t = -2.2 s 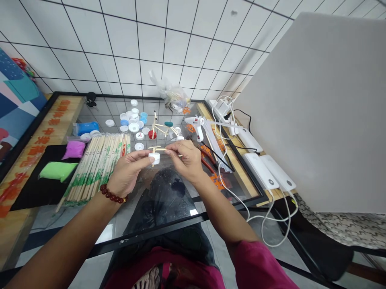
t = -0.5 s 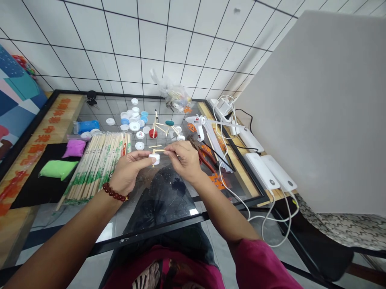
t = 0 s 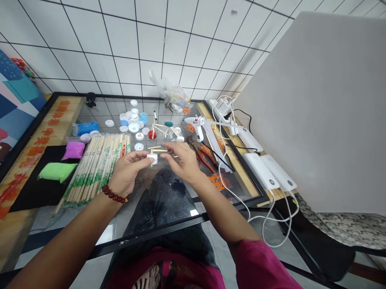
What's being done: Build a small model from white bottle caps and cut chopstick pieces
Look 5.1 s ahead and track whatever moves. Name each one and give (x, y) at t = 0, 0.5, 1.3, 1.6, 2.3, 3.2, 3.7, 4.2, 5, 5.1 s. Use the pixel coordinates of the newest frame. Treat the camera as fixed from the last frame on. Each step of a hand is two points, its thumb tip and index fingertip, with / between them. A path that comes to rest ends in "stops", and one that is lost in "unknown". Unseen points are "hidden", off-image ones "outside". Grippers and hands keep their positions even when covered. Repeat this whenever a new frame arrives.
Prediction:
right hand: (162, 154)/(161, 148) (165, 152)/(165, 139) (164, 155)/(161, 156) (162, 156)/(161, 157) (161, 155)/(161, 157) (161, 153)/(162, 157) (160, 154)/(161, 158) (159, 158)/(158, 147) (174, 149)/(165, 147) (174, 149)/(165, 147)

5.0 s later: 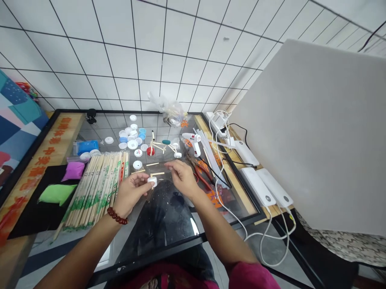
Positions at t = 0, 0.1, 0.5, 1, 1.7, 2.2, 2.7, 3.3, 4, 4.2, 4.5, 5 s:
white bottle-cap wheel with chopstick axle and arm: (153, 181) (154, 181) (153, 181) (154, 182) (150, 176) (145, 172) (151, 178) (152, 179) (151, 181) stops
left hand: (157, 182)/(149, 178) (157, 182)/(150, 178) (155, 183)/(150, 181) (156, 185)/(152, 180) (152, 176)/(147, 172) (145, 174)/(141, 170) (150, 178)/(147, 172) (152, 181)/(149, 175) (155, 182)/(150, 178) (155, 183)/(151, 178) (156, 182)/(151, 179) (156, 183)/(150, 183)
right hand: (172, 168)/(163, 167) (171, 169)/(163, 167) (166, 179)/(160, 170) (161, 178)/(160, 179) (165, 169)/(165, 161) (169, 184)/(166, 190) unknown

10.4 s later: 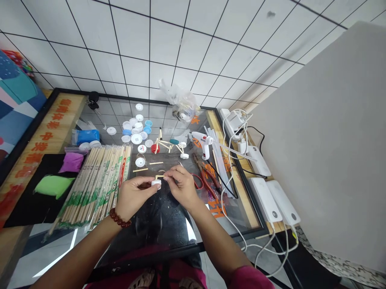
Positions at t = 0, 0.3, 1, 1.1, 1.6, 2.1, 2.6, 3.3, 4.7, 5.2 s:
left hand: (159, 185)/(156, 179) (159, 185)/(156, 179) (160, 185)/(157, 181) (160, 185)/(157, 180) (161, 186)/(153, 184) (162, 185)/(155, 185) (161, 185)/(152, 179) (143, 175)/(138, 171) (133, 173)/(133, 167) (137, 182)/(143, 174)
right hand: (167, 176)/(163, 178) (167, 175)/(163, 178) (167, 175)/(162, 176) (167, 176)/(162, 175) (168, 176)/(163, 174) (169, 180)/(163, 173) (172, 178)/(166, 171) (180, 171)/(172, 168) (175, 169)/(172, 169) (199, 144)/(202, 142)

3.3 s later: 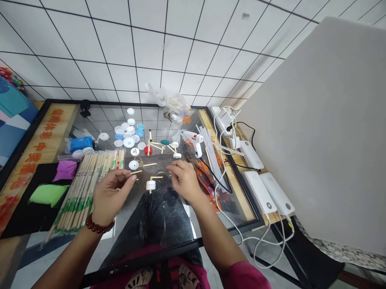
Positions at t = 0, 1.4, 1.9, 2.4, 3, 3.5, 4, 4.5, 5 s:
white hot glue gun: (194, 138) (194, 138) (194, 138) (198, 171) (178, 201) (174, 207) stops
left hand: (135, 177)/(130, 174) (125, 176)/(125, 171) (130, 185)/(135, 176) (137, 186)/(143, 181) (141, 189)/(147, 184) stops
right hand: (173, 171)/(165, 169) (167, 169)/(165, 169) (190, 144)/(193, 141) (200, 179)/(198, 169) (184, 211)/(181, 201) (179, 218)/(177, 208) stops

